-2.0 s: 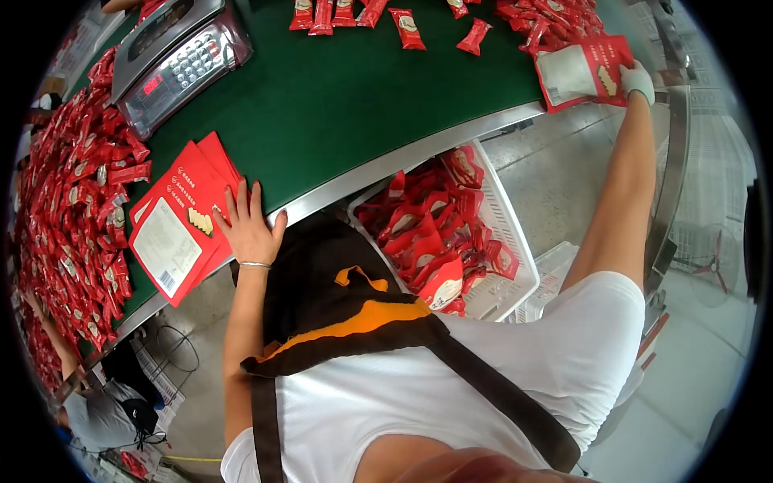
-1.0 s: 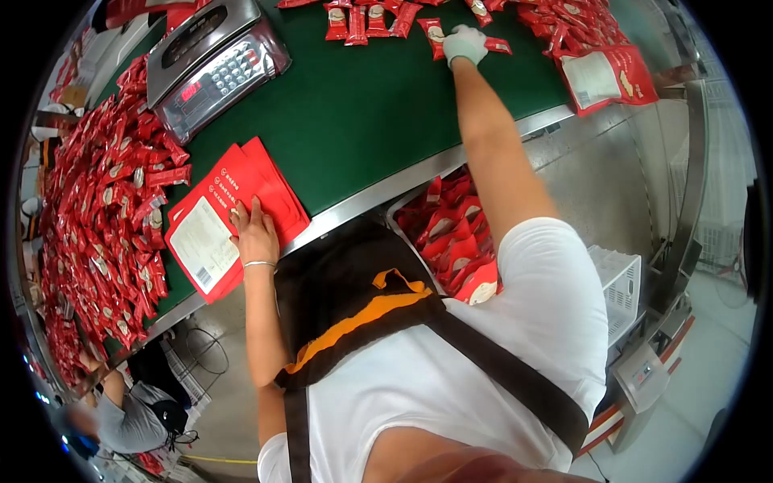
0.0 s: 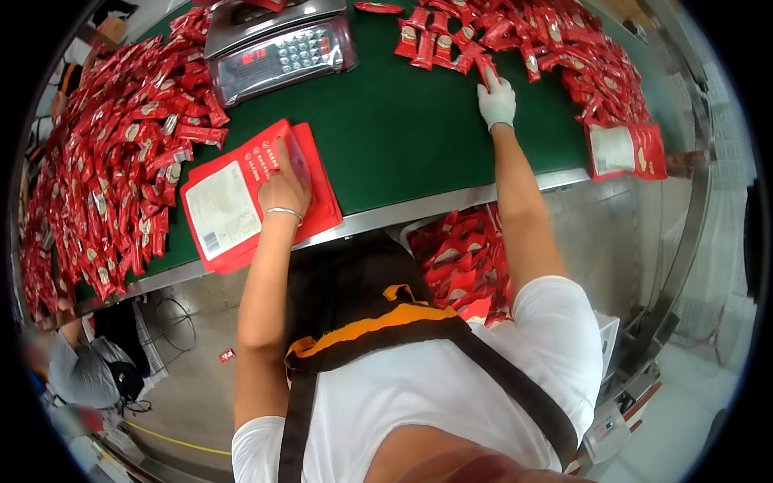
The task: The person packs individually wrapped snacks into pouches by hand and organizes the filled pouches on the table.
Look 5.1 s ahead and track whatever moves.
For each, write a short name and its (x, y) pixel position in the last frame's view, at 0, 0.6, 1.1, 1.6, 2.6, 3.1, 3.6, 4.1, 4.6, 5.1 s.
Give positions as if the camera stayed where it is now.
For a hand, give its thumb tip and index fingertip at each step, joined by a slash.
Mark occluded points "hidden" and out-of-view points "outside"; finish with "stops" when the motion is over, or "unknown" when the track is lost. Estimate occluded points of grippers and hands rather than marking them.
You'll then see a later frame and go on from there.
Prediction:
red pouch with white label: (239, 196) (240, 195) (263, 185) (271, 187) (288, 198) stops
red wrapped snack bar: (489, 75) (320, 169) hidden hidden hidden hidden hidden hidden hidden hidden
red wrapped snack bar: (486, 68) (321, 164) hidden hidden hidden hidden hidden hidden hidden hidden
heap of red wrapped snacks: hidden (421, 8) (421, 8) (421, 8) (421, 8) (514, 32) (515, 61) (493, 67) (444, 94) (426, 84)
left hand: (301, 175)/(276, 144) (292, 175)/(294, 177) (295, 159)/(295, 146) (244, 157)/(242, 147) (344, 108)/(343, 79) outside (513, 5)/(512, 9) (479, 35)/(480, 32) (440, 48)/(438, 39) (435, 154)/(446, 144)
right hand: (488, 84)/(497, 72) (341, 180)/(318, 164) (296, 188)/(286, 178) (296, 197)/(286, 189) (498, 73)/(501, 63) (587, 78)/(592, 79) (578, 55)/(572, 52) (542, 45)/(532, 41) (489, 78)/(496, 75) (502, 99)/(500, 90)

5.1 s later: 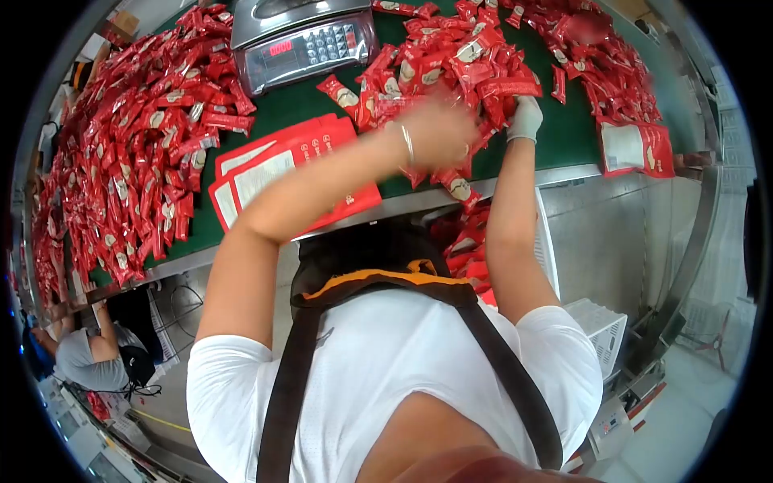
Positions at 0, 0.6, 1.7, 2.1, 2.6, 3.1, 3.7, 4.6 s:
heap of red wrapped snacks: (441, 78) (444, 97) (424, 96) stops
left hand: (451, 146)/(462, 136) (447, 170)/(462, 155) (291, 198)/(270, 172) (280, 208)/(251, 185) (272, 206)/(250, 180) (284, 144)/(283, 139) (273, 173)/(254, 150) unknown
right hand: (514, 92)/(512, 83) (505, 134)/(508, 127) (312, 180)/(304, 173) (308, 187)/(300, 181) (305, 188)/(298, 182) (304, 182)/(298, 176) (302, 181)/(297, 176) (415, 169)/(409, 150)

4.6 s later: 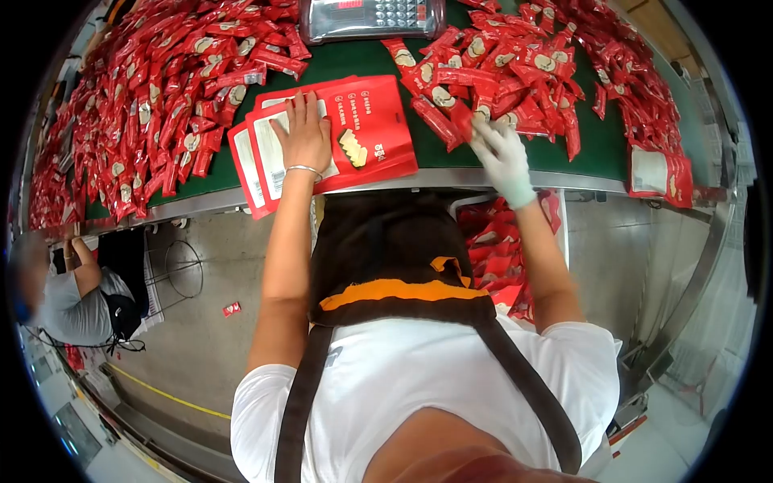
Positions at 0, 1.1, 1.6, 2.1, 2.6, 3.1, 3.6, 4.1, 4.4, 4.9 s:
right hand: (474, 141)/(472, 121) (373, 135)/(359, 125) (396, 125)/(392, 109) (449, 107)/(445, 84) (421, 133)/(403, 111) (384, 121)/(374, 112) (410, 56)/(404, 30) (368, 96)/(359, 94) (365, 125)/(347, 118) (332, 112)/(327, 107)

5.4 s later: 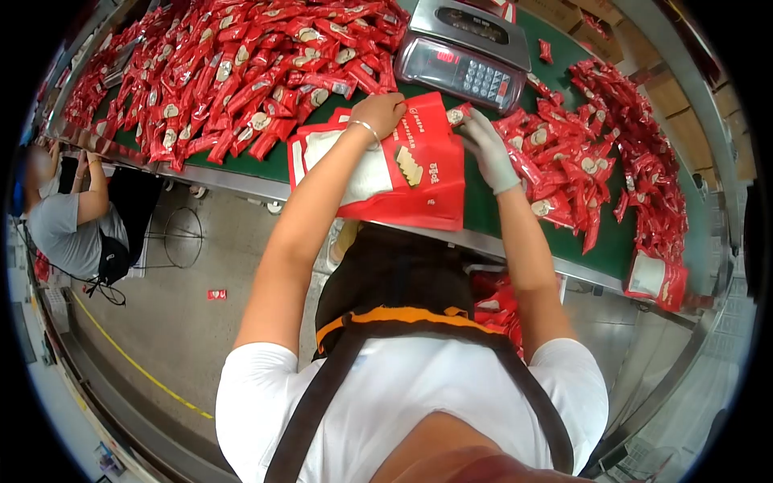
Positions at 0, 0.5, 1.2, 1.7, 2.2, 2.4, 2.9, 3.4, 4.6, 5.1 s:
red pouch with white label: (386, 161) (472, 18) (482, 32) (486, 32) (574, 199) (591, 273) (543, 328) (531, 279) hidden hidden
red pouch with white label: hidden (364, 156) (386, 159) (386, 164) (386, 164) (386, 164) (386, 164) (386, 164) (376, 160) (375, 158)
red wrapped snack bar: (457, 116) (457, 116) (457, 116) (457, 116) (457, 116) (457, 116) (457, 116) (457, 116) (463, 110) (488, 167)
left hand: (409, 108)/(404, 106) (403, 184)/(399, 153) (414, 209)/(415, 177) (414, 208)/(414, 176) unknown
right hand: (451, 135)/(448, 117) (486, 35)/(492, 39) (506, 107)/(479, 110) (524, 48)/(498, 54) unknown

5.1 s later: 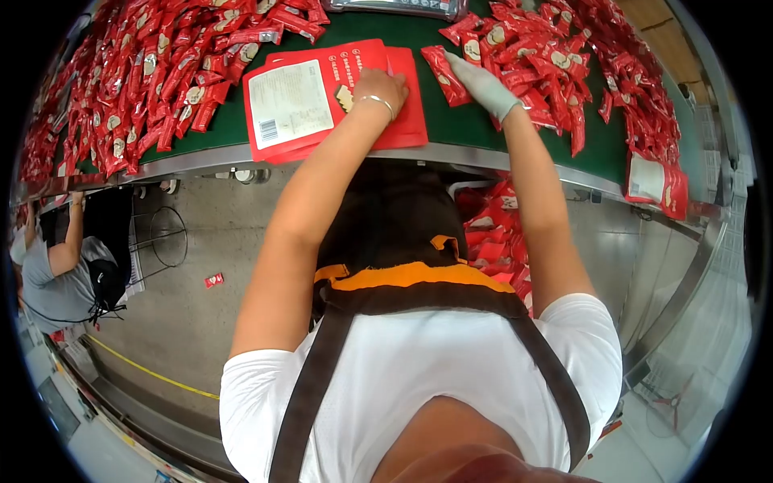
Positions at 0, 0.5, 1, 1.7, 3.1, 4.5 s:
red pouch with white label: (320, 94) (321, 93) (319, 84) (346, 95) (354, 97) hidden
red wrapped snack bar: (444, 75) (435, 66) (408, 96) hidden hidden hidden
left hand: (398, 88)/(390, 82) (390, 99)/(377, 71) (407, 85)/(406, 83) (341, 52)/(337, 54) (344, 67)/(331, 46) unknown
right hand: (454, 61)/(446, 48) (440, 89)/(443, 53) (418, 109)/(402, 96) (384, 92)/(371, 85) (469, 68)/(477, 46) (474, 79)/(482, 75)

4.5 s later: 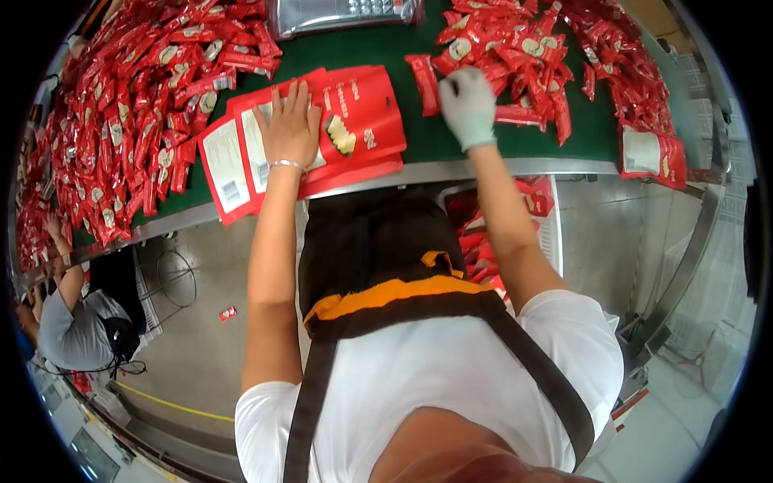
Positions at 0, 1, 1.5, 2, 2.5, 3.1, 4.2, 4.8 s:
red pouch with white label: hidden (320, 132) (319, 132) (320, 130) (318, 131) (317, 128) (305, 128) (310, 123)
red wrapped snack bar: (424, 85) (412, 73) (422, 108) (415, 111) hidden hidden hidden hidden
red wrapped snack bar: (455, 53) (455, 53) (455, 53) (455, 53) (455, 53) (440, 58) hidden hidden
right hand: (442, 86)/(450, 80) (422, 93)/(418, 68) (439, 122)/(426, 94) (422, 119)/(409, 93) (376, 113)/(363, 99) (451, 52)/(440, 38) (326, 93)/(306, 92) (382, 57)/(379, 40)

